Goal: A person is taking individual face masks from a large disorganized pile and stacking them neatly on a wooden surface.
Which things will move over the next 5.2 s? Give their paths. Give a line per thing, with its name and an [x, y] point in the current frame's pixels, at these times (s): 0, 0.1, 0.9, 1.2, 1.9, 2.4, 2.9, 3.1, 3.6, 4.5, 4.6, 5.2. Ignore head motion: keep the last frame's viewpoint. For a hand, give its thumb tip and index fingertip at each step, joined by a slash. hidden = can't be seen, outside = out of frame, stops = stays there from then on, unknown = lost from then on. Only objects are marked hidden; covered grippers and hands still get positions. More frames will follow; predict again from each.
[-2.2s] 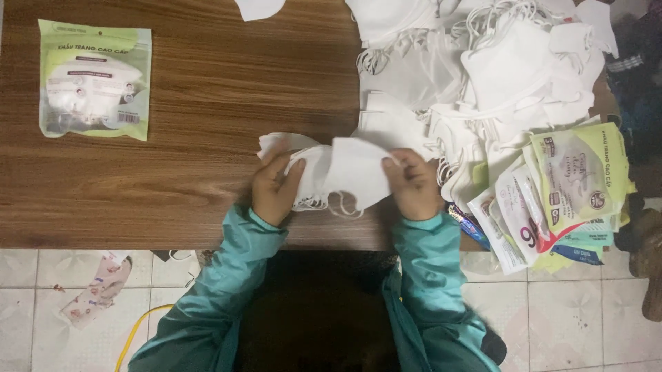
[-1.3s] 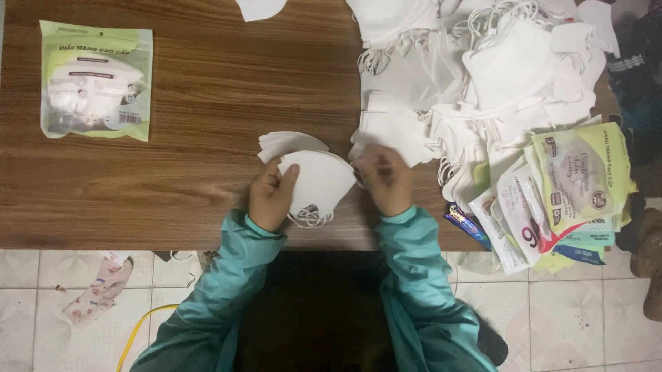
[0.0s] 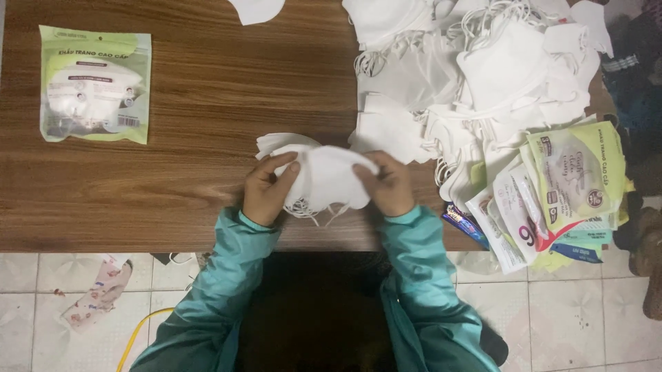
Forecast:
neat stack of white face masks: [302, 180] [313, 178] [308, 167] [305, 167] [302, 176] [317, 185] [315, 177] stops
white face mask: [338, 176] [323, 183] hidden hidden hidden hidden hidden hidden hidden hidden hidden hidden
white face mask: hidden hidden [381, 140] [381, 141] [338, 185] [326, 190] hidden hidden hidden hidden hidden hidden
left hand: [299, 167]/[296, 158] [303, 168]/[300, 160] [285, 147]/[290, 148] [283, 147]/[284, 144] [288, 164]/[295, 157] [295, 172]/[302, 164] [286, 166]/[294, 160] stops
right hand: [354, 169]/[356, 159] [339, 174]/[340, 168] [391, 148]/[409, 125] [395, 147]/[403, 132] [357, 170]/[360, 166] [344, 175]/[345, 170] [385, 148]/[399, 131] [387, 149]/[403, 128] [394, 145]/[400, 133] [392, 149]/[398, 144] stops

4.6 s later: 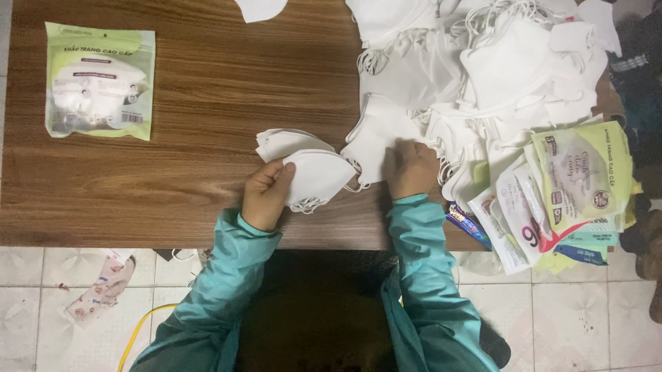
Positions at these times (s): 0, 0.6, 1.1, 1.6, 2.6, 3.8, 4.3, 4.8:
white face mask: [375, 144] [376, 144] [361, 174] [325, 183] hidden hidden hidden hidden
white face mask: hidden hidden hidden hidden [376, 143] [324, 184] [319, 187] hidden
right hand: [389, 148]/[398, 144] [390, 151]/[398, 147] [384, 167]/[389, 149] [343, 173]/[344, 160] [380, 156]/[400, 136] [341, 178]/[344, 178] [335, 175]/[341, 166] [393, 152]/[410, 129]

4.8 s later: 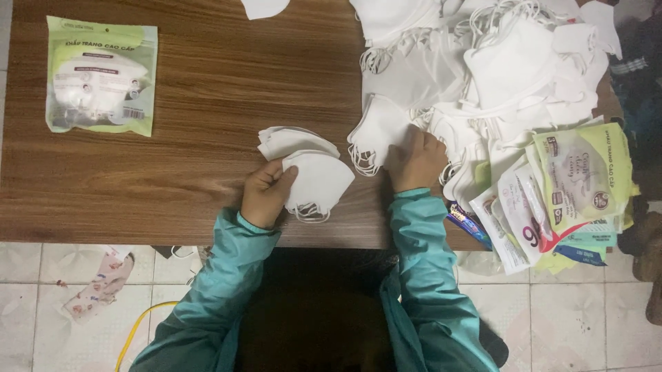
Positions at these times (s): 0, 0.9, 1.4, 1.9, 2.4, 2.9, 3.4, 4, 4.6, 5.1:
white face mask: [382, 132] [330, 177] [320, 184] hidden hidden hidden hidden hidden hidden hidden
white face mask: hidden hidden hidden hidden [385, 132] [387, 137] [390, 142] [392, 145] [326, 187] [319, 189]
right hand: [394, 150]/[412, 128] [355, 166]/[357, 163] [347, 172]/[349, 168] [351, 163]/[354, 157] [393, 154]/[417, 128] [398, 153]/[411, 147] [403, 157]/[413, 152] [418, 157]/[421, 157] [346, 192]/[352, 173] [342, 189]/[346, 170]

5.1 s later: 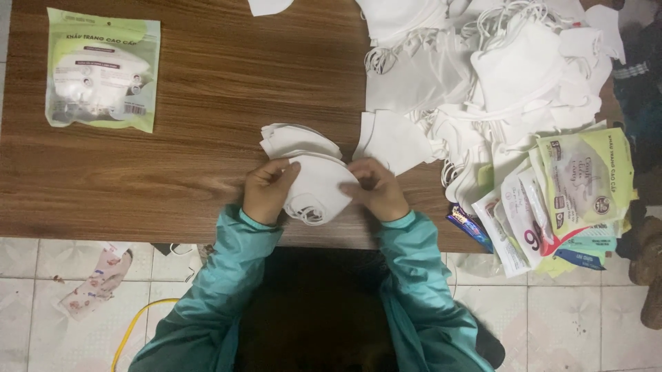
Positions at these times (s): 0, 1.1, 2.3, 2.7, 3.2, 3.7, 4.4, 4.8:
neat stack of white face masks: [318, 185] [308, 185] [321, 184] [313, 178] [315, 182] [322, 188] [250, 171] [253, 170]
small fanned bunch of white face masks: [296, 139] [296, 139] [296, 139] [296, 139] [296, 139] [296, 139] [304, 155] [296, 157]
white face mask: [396, 141] [344, 188] hidden hidden hidden hidden hidden hidden
white face mask: hidden [384, 138] [381, 141] [386, 152] [334, 186] [324, 189] hidden hidden
left hand: [299, 165]/[296, 163] [294, 162]/[296, 161] [294, 162]/[296, 163] [291, 156]/[292, 156] [295, 162]/[300, 157] [297, 168]/[301, 160] [206, 142]/[216, 144] [207, 145]/[218, 146]
right hand: [343, 187]/[348, 168] [363, 180]/[364, 173] [390, 149]/[400, 132] [407, 152]/[410, 147] [351, 178]/[351, 177] [339, 181]/[339, 178] [303, 156]/[334, 118] [292, 162]/[306, 130]

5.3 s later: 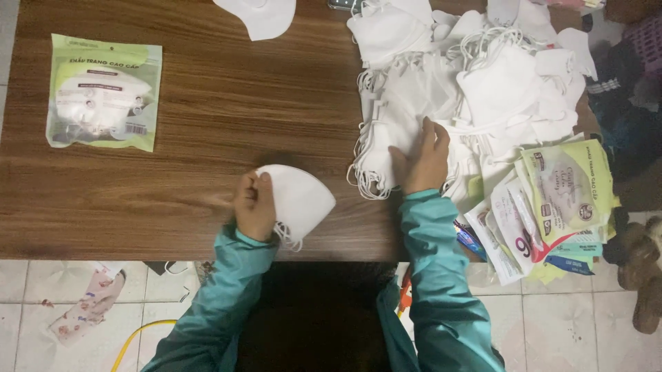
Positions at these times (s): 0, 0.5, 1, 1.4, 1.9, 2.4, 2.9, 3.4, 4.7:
neat stack of white face masks: [296, 199] [301, 203] [302, 199] [302, 196] [297, 198] [311, 206] [309, 203] [309, 205] [314, 206]
small fanned bunch of white face masks: [386, 150] [374, 163] stops
white face mask: hidden [379, 161] [384, 161] [391, 161] [344, 197] [314, 207] hidden hidden hidden
left hand: [262, 173]/[268, 184] [271, 177]/[277, 178] [273, 178]/[278, 182] [274, 179]/[279, 179] [278, 182]/[285, 180] [289, 188]/[295, 184] [284, 187]/[281, 169] [285, 191]/[295, 184] [287, 186]/[291, 185]
right hand: [393, 151]/[427, 118] [388, 159]/[403, 151] [402, 158]/[411, 156] [412, 156]/[424, 153] [361, 182]/[366, 177] [329, 193]/[334, 188] [389, 176]/[417, 158] [410, 172]/[416, 171] [388, 170]/[403, 157]

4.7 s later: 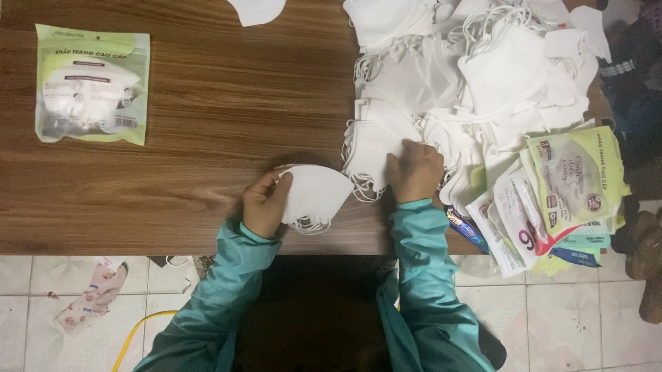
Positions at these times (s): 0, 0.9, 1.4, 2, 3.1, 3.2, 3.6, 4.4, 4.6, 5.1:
white face mask: [379, 150] [380, 150] [383, 149] [345, 191] [323, 200] hidden hidden hidden hidden hidden
right hand: [390, 158]/[406, 144] [394, 155]/[405, 145] [405, 155]/[412, 145] [360, 181]/[368, 179] [343, 181]/[349, 171] [366, 164]/[376, 154] [387, 158]/[402, 140] [402, 152]/[404, 151] [405, 152]/[405, 149] [395, 156]/[400, 150]

